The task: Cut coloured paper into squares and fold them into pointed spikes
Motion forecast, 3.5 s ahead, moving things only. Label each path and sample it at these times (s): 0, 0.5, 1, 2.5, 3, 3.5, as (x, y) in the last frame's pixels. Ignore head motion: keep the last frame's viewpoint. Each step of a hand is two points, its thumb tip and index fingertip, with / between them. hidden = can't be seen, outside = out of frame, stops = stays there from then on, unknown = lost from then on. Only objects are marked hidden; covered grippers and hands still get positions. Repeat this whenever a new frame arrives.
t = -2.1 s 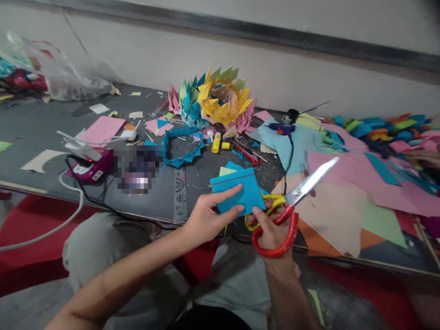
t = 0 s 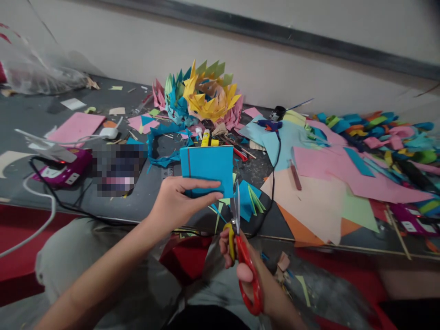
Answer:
red and yellow handled scissors: (250, 218) (238, 232) (237, 231) hidden (254, 220) (254, 218)
stack of blue paper squares: (208, 171) (205, 171) (206, 173) (226, 195) stops
left hand: (221, 194)/(220, 186) (219, 193)/(217, 185) (220, 195)/(220, 187) (227, 214)/(238, 212) stops

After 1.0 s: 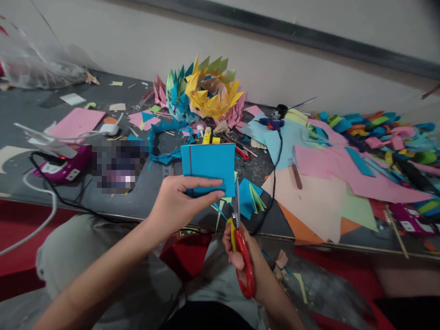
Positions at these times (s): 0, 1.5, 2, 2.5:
red and yellow handled scissors: (238, 228) hidden (255, 218) (255, 215)
stack of blue paper squares: (208, 171) (228, 192) stops
left hand: (222, 192)/(222, 184) (228, 212)/(240, 210) stops

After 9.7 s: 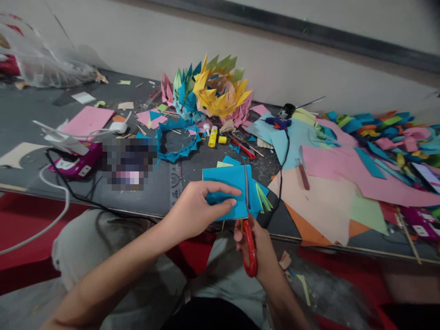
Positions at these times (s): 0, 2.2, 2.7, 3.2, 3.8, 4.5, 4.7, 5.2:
red and yellow handled scissors: hidden hidden (248, 220) (289, 200) (298, 195) stops
stack of blue paper squares: (225, 192) (227, 199) (230, 200) (221, 189) (206, 172) (196, 167) (195, 168) (197, 161)
bunch of blue and green paper offcuts: (258, 195) (258, 195) (258, 195) (258, 195) (258, 195) (235, 168) (244, 166) (298, 265)
left hand: (234, 201)/(240, 197) (236, 207)/(242, 204) (238, 207)/(245, 205) (225, 190)/(232, 191) (210, 172)/(194, 141) (203, 166)/(197, 153) (202, 168)/(196, 154) (203, 162)/(194, 147)

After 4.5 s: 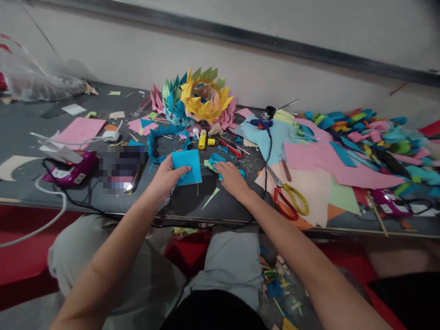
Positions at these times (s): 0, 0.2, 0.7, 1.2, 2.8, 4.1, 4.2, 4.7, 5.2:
red and yellow handled scissors: (280, 187) (280, 187) (280, 187) (280, 187) (280, 187) hidden hidden (255, 225) (253, 227)
stack of blue paper squares: (187, 168) (187, 169) (187, 162) (185, 162) (215, 182) (210, 184) (211, 185) (215, 191) (211, 194)
bunch of blue and green paper offcuts: (221, 166) (228, 162) (287, 252) hidden hidden hidden hidden hidden hidden
left hand: (193, 166)/(187, 155) (193, 169)/(187, 156) (193, 163)/(184, 150) (189, 163)/(178, 150) (219, 179)/(215, 174) (211, 178)/(211, 176) (212, 179)/(212, 176) (220, 187)/(220, 182) (214, 193)/(217, 188)
right hand: (220, 174)/(210, 167) (235, 171)/(222, 159) (285, 251)/(289, 246) (223, 221)/(215, 211) (285, 234)/(288, 249) unknown

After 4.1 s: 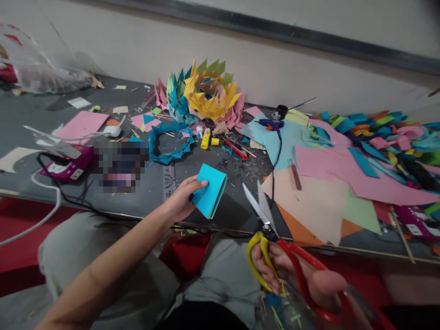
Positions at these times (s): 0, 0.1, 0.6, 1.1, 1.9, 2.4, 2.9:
red and yellow handled scissors: hidden hidden (257, 240) (254, 242) (256, 246) (255, 245) (253, 257)
stack of blue paper squares: (209, 191) (210, 192) (214, 199) (210, 202) stops
left hand: (211, 184)/(211, 181) (211, 185)/(212, 181) (220, 196)/(220, 188) (212, 202)/(217, 195) (213, 205)/(219, 199) (214, 205)/(218, 199) (213, 207)/(212, 203)

